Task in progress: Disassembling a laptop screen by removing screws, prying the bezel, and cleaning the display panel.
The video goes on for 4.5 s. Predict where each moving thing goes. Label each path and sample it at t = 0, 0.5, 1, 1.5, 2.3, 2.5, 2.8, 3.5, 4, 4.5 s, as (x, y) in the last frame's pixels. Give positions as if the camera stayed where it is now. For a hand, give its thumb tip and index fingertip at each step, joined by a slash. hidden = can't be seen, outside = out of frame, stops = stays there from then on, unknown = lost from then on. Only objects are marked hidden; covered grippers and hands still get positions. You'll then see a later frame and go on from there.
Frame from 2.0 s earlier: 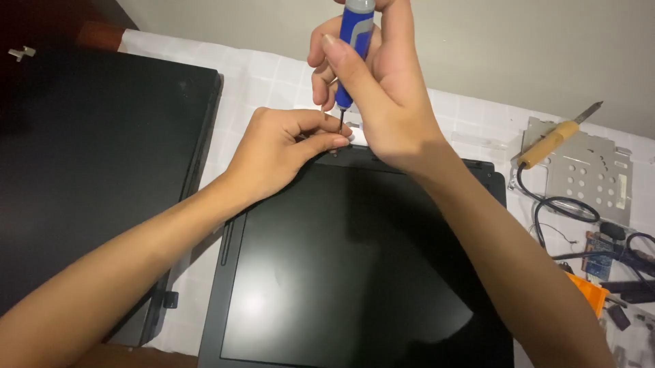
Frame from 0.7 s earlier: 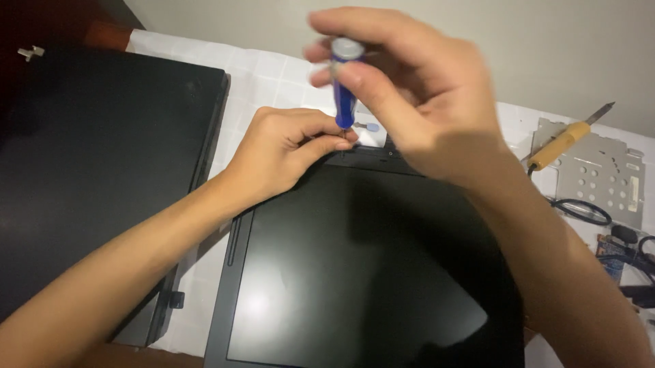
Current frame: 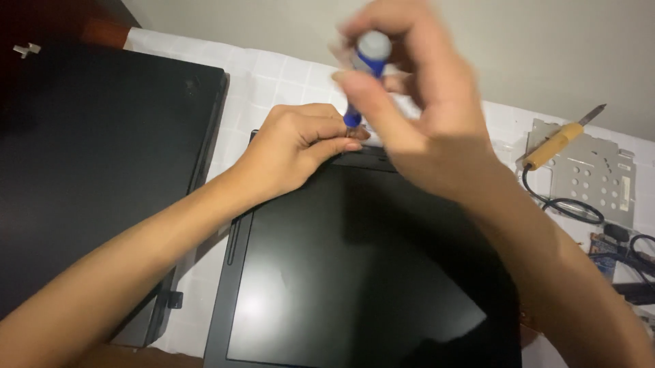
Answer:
blue and grey screwdriver: (362, 87) (365, 88) (362, 100) (355, 100) (352, 82) (362, 77) (357, 72) (362, 87) (346, 104) (434, 67)
left hand: (357, 142)/(337, 153) (356, 145)/(354, 141) (346, 146)/(355, 146) (350, 145)/(357, 148) (347, 143)/(358, 147) (347, 139)/(360, 146) (353, 143)/(352, 139) (349, 143)/(357, 136) (350, 145)/(331, 154) (353, 152)/(361, 135)
right hand: (348, 78)/(351, 36) (350, 81)/(345, 15) (337, 110)/(332, 45) (365, 101)/(330, 35) (372, 51)/(339, 7) (364, 27)/(371, 12) (331, 34)/(348, 27) (349, 43)/(349, 45) (347, 78)/(332, 59) (506, 4)/(470, 15)

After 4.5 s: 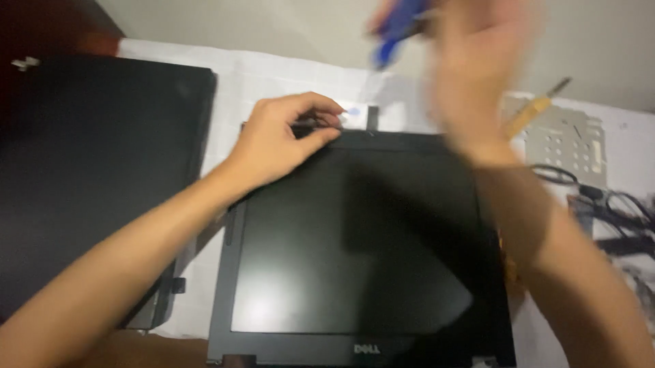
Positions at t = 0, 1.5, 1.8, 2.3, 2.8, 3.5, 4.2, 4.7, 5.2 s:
blue and grey screwdriver: (392, 39) outside outside (641, 200) (547, 230) (521, 240) (509, 256) (537, 250) (560, 238)
black Dell laptop screen panel: (360, 243) (376, 229) (367, 223) (384, 221) stops
left hand: (334, 131)/(340, 115) (422, 148)/(427, 134) (419, 147)/(415, 139) (433, 196)/(454, 147) (435, 191)/(457, 145) stops
right hand: outside outside outside/(634, 156) (582, 172)/(591, 191) (525, 235)/(521, 243) (522, 250)/(507, 236) (518, 267)/(509, 249) (525, 249)/(517, 246) (523, 233)/(521, 239)

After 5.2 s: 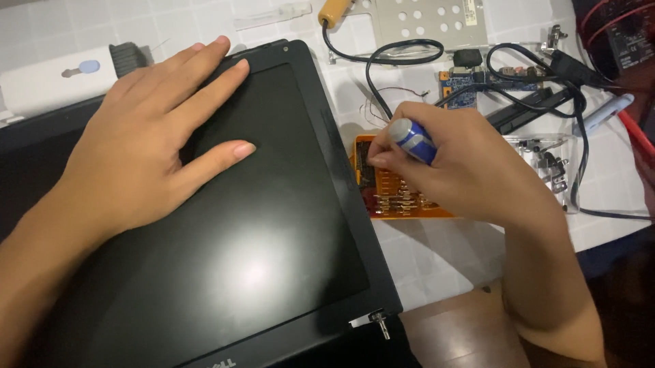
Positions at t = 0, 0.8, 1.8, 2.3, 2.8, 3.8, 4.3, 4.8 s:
blue and grey screwdriver: (420, 146) (388, 175) (169, 99) outside outside outside outside outside
black Dell laptop screen panel: (189, 215) (189, 215) (197, 233) (182, 262) (190, 255) (122, 281) (120, 272) (136, 267)
left hand: (241, 148)/(240, 71) (243, 148)/(240, 69) outside outside outside outside outside outside
right hand: (375, 156)/(381, 161) (387, 182)/(389, 171) (161, 137)/(157, 135) outside (0, 194)/outside outside outside outside

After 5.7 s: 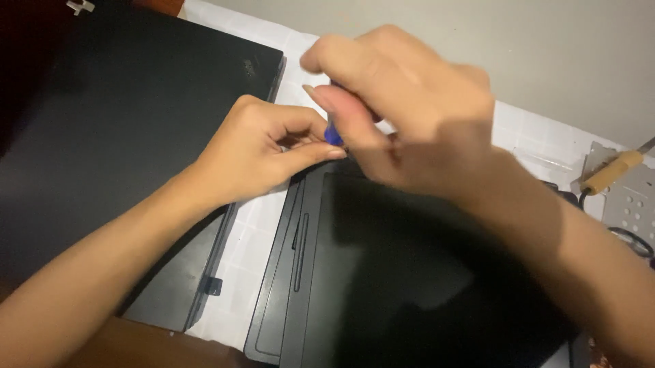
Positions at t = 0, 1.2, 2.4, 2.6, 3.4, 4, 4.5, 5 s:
blue and grey screwdriver: (336, 125) (334, 102) outside (636, 285) (645, 338) (592, 235) (584, 234) outside
black Dell laptop screen panel: (435, 288) (438, 280) (434, 305) (429, 303) (414, 266) (377, 182) (364, 176) (367, 181)
left hand: (340, 153)/(329, 157) (342, 151)/(336, 139) (351, 208)/(351, 166) (349, 201)/(348, 164) (330, 209)/(319, 146) (350, 118)/(326, 67) (478, 103)/(449, 108) unknown
right hand: (332, 74)/(315, 67) (341, 76)/(306, 74) (612, 183)/(591, 172) (593, 257)/(584, 263) (607, 283)/(589, 276) (547, 213)/(580, 248) (544, 215)/(548, 208) outside

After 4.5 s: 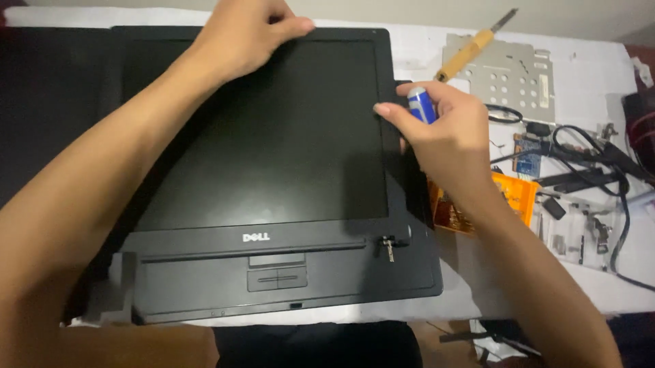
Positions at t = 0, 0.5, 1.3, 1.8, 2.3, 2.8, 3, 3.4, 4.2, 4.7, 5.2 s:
blue and grey screwdriver: (425, 112) (513, 138) (547, 165) (485, 182) (466, 207) (453, 210) (455, 205) (507, 179) (484, 199) (486, 195) (497, 196)
tiny screw: hidden hidden hidden hidden hidden hidden hidden hidden (424, 179) (423, 197) hidden
right hand: (382, 106)/(395, 101) (535, 65)/(510, 92) (505, 120)/(508, 148) (449, 200)/(453, 197) (453, 213)/(472, 203) (451, 215)/(464, 208) (448, 213)/(465, 206) (451, 208)/(485, 199) (428, 180)/(467, 175) (428, 189)/(466, 181) (441, 165)/(478, 177)

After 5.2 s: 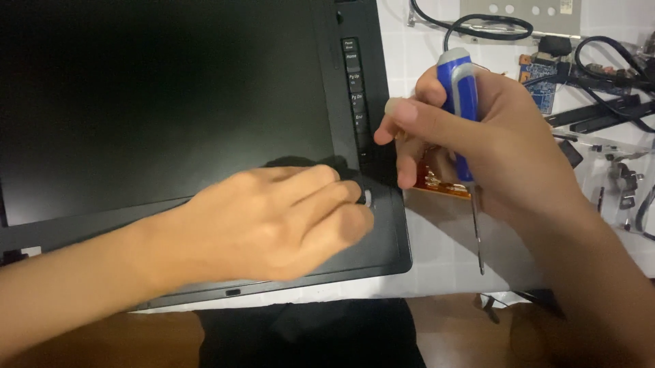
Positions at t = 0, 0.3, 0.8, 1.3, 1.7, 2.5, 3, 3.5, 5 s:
blue and grey screwdriver: (466, 148) (465, 141) (437, 81) (406, 85) (414, 124) (425, 171) (385, 182) (417, 221) (377, 203)
black Dell laptop screen panel: (166, 97) (166, 97) (166, 97) (166, 97) (166, 97) (166, 97) (167, 74) (167, 75) (163, 79)
left hand: (348, 203)/(347, 214) (355, 237)/(346, 247) (369, 197)/(375, 181) (354, 190)/(350, 192) (353, 194)/(364, 188) (402, 232)/(388, 185) (395, 227)/(342, 210) (412, 239)/(379, 209) (393, 243)/(371, 217)
right hand: (391, 110)/(441, 122) (429, 73)/(431, 123) (411, 57)/(426, 22) (360, 78)/(381, 31) (434, 127)/(382, 51) (374, 207)/(454, 99) (349, 198)/(392, 129) (455, 229)/(394, 137) (380, 184)/(355, 128)

